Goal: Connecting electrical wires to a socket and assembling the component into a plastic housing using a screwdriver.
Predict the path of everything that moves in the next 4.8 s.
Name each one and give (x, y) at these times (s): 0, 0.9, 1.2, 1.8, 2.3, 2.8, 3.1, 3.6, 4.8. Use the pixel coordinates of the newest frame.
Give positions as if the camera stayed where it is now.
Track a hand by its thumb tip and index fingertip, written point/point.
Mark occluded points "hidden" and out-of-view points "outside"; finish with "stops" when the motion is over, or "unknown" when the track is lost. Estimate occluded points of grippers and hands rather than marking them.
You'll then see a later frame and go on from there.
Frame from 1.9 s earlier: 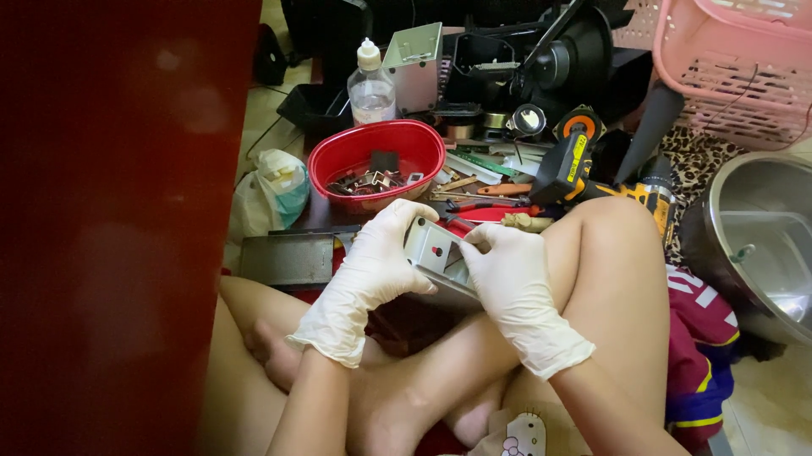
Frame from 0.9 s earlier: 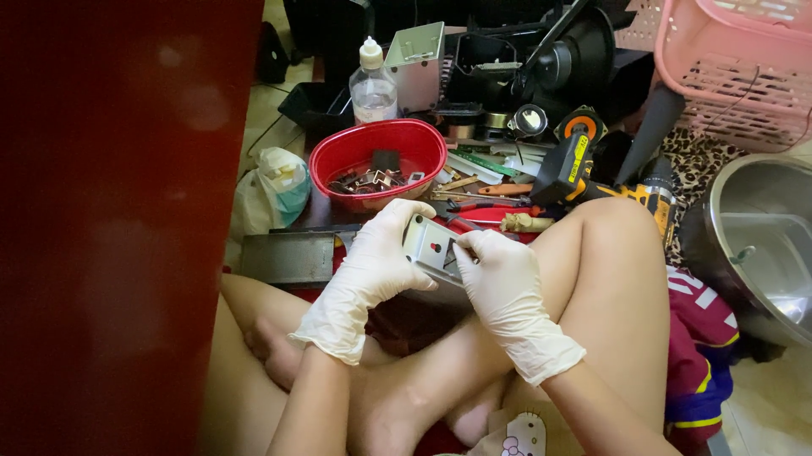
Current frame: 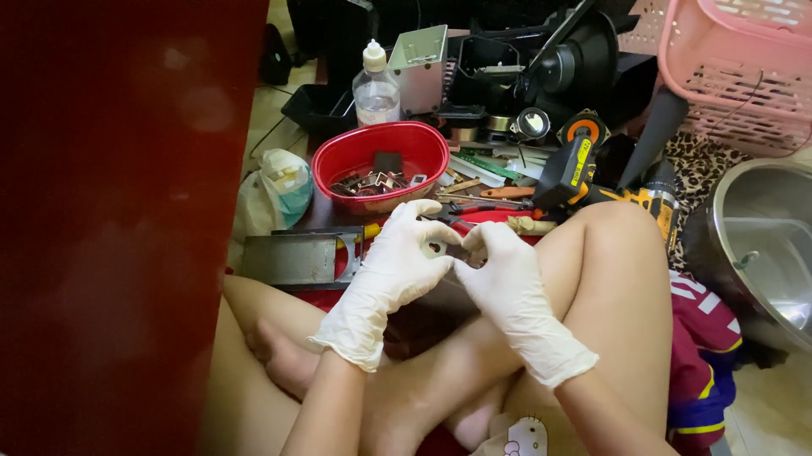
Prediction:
black socket with wires: hidden (528, 267) (521, 254) (529, 249) (534, 255) (483, 259) (461, 253) stops
left hand: (453, 263)/(463, 244) (442, 289)/(440, 191) (441, 291)/(438, 197) (472, 272)/(464, 212) (471, 277)/(464, 232) (448, 296)/(437, 198) stops
right hand: (455, 268)/(463, 250) (520, 290)/(524, 256) (504, 264)/(513, 240) (524, 252)/(528, 245) (526, 255)/(525, 248) (482, 265)/(472, 244) (478, 268)/(455, 235) (458, 275)/(477, 236) (446, 292)/(461, 239)

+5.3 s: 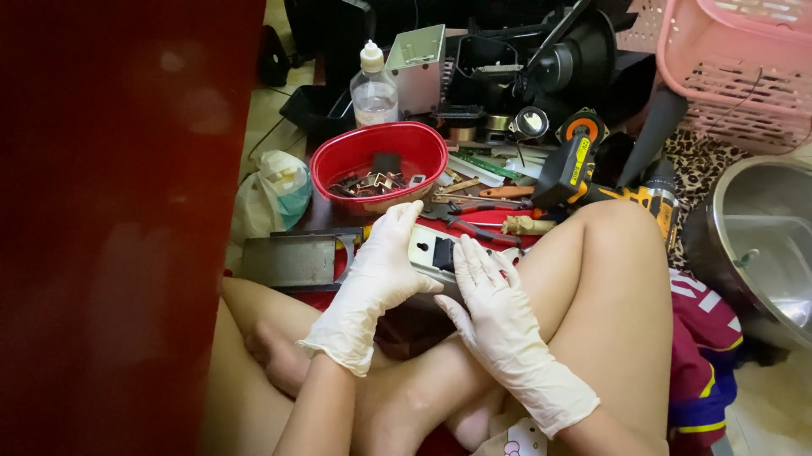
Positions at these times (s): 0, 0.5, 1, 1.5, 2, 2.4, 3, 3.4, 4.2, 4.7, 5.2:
grey plastic housing box: (448, 269) (448, 267) (445, 267) (442, 267) (444, 267) (440, 265) (466, 204) (437, 221) (409, 260) stops
left hand: (441, 297)/(420, 204) (440, 288)/(426, 217) (440, 280)/(419, 220) (433, 287)/(417, 215) (434, 285)/(411, 225) (433, 251)/(409, 215) (329, 190)/(343, 180) (407, 211)/(402, 175) (414, 247)/(403, 259) (406, 259)/(404, 269) (419, 259)/(413, 265)
right hand: (436, 300)/(454, 243) (432, 304)/(453, 246) (418, 317)/(446, 235) (421, 320)/(441, 233) (429, 308)/(435, 238) (423, 308)/(426, 241) (510, 202)/(488, 206) (491, 218)/(455, 231) (445, 239)/(429, 258) (428, 238)/(425, 234) (442, 248)/(438, 249)

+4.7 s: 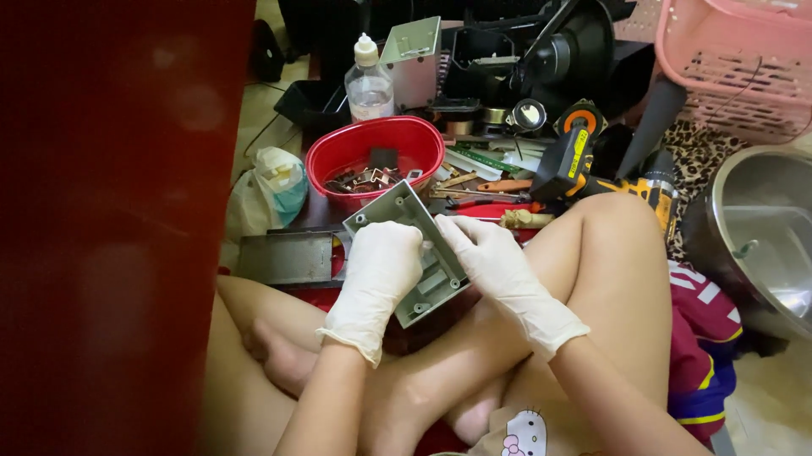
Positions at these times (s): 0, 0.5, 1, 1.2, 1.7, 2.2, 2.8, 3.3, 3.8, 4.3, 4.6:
grey plastic housing box: (411, 253) (409, 248) (406, 245) (405, 244) (404, 243) (405, 242) (405, 243) (410, 242) (426, 255) (444, 210) (441, 225)
left hand: (410, 248)/(408, 257) (423, 247)/(417, 253) (428, 247)/(415, 256) (429, 242)/(414, 256) (426, 241)/(413, 257) (426, 239)/(413, 256) (426, 239)/(415, 255) (429, 244)/(417, 254) (439, 252)/(423, 260) (431, 211)/(413, 213) (436, 227)/(409, 221)
right hand: (432, 225)/(428, 222) (446, 236)/(442, 237) (442, 230)/(437, 219) (438, 232)/(436, 220) (439, 229)/(435, 219) (439, 228)/(434, 218) (440, 229)/(435, 219) (431, 227)/(430, 223) (417, 208)/(409, 200) (480, 194)/(488, 205) (476, 214)/(485, 226)

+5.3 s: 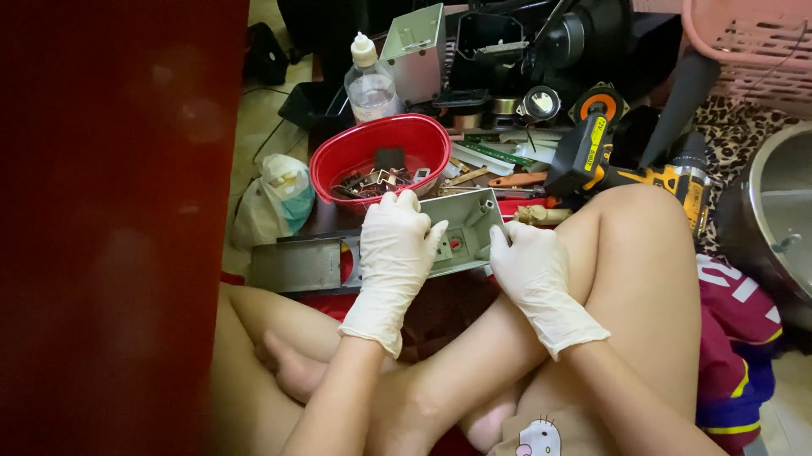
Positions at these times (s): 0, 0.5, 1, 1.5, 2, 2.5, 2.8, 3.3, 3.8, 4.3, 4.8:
grey plastic housing box: (450, 236) (443, 235) (439, 235) (439, 234) (439, 234) (439, 232) (437, 234) stops
small white square plastic frame: (421, 175) (421, 175) (421, 175) (421, 175) (421, 175) (421, 175) (421, 175) (421, 175) (406, 171) (389, 166) (394, 141)
left hand: (445, 227)/(422, 233) (439, 215)/(419, 228) (426, 215)/(417, 223) (419, 214)/(417, 221) (421, 214)/(415, 226) (421, 214)/(415, 226) (419, 216)/(419, 217) (409, 222)/(410, 216) (404, 223)/(399, 219) (406, 218)/(405, 212) (408, 217)/(406, 221)
right hand: (495, 233)/(501, 245) (488, 231)/(493, 243) (482, 229)/(491, 243) (481, 226)/(495, 242) (479, 223)/(492, 238) (480, 221)/(491, 238) (478, 227)/(492, 241) (403, 160)/(402, 152) (339, 194)/(346, 186) (396, 179)/(394, 173) (402, 147)/(404, 145)

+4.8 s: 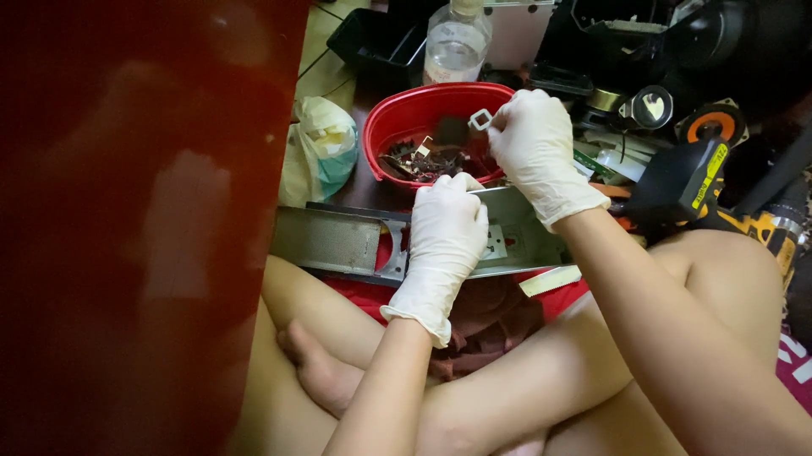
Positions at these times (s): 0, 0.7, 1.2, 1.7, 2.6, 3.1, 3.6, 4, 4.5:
small white square plastic frame: (481, 120) (483, 153) hidden hidden hidden hidden hidden hidden hidden
beige and black terminal block: hidden hidden hidden hidden hidden (482, 144) (461, 167) stops
left hand: (486, 210)/(481, 214) (488, 205)/(480, 214) (482, 207)/(473, 213) (480, 207)/(473, 211) (478, 205)/(471, 209) (478, 208)/(473, 212) (476, 209)/(472, 211) (474, 206)/(467, 212) (471, 207)/(464, 212)
right hand: (491, 130)/(493, 128) (487, 120)/(494, 111) (429, 184)/(411, 173) (465, 158)/(463, 147) (449, 174)/(429, 136) (496, 170)/(473, 138) (473, 134)/(445, 128) (429, 162)/(423, 155) (419, 174)/(410, 149)

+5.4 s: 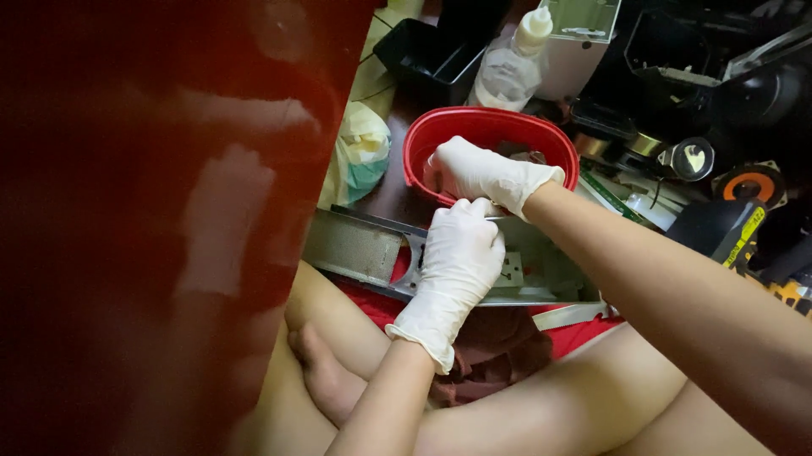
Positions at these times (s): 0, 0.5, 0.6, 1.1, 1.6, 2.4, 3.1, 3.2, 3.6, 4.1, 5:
handful of small dark screws: hidden (494, 144) (498, 145) (507, 155) (516, 164) (532, 159) (532, 153) (531, 153) (533, 156) (535, 157) hidden
right hand: (447, 202)/(436, 199) (500, 145)/(494, 126) (507, 142)/(495, 125) (494, 104)/(529, 130) (484, 126)/(497, 151) (582, 116)/(508, 101) (553, 163)/(504, 107) (548, 165)/(503, 108) (548, 157)/(502, 109) (551, 140)/(498, 112) (526, 164)/(492, 137)

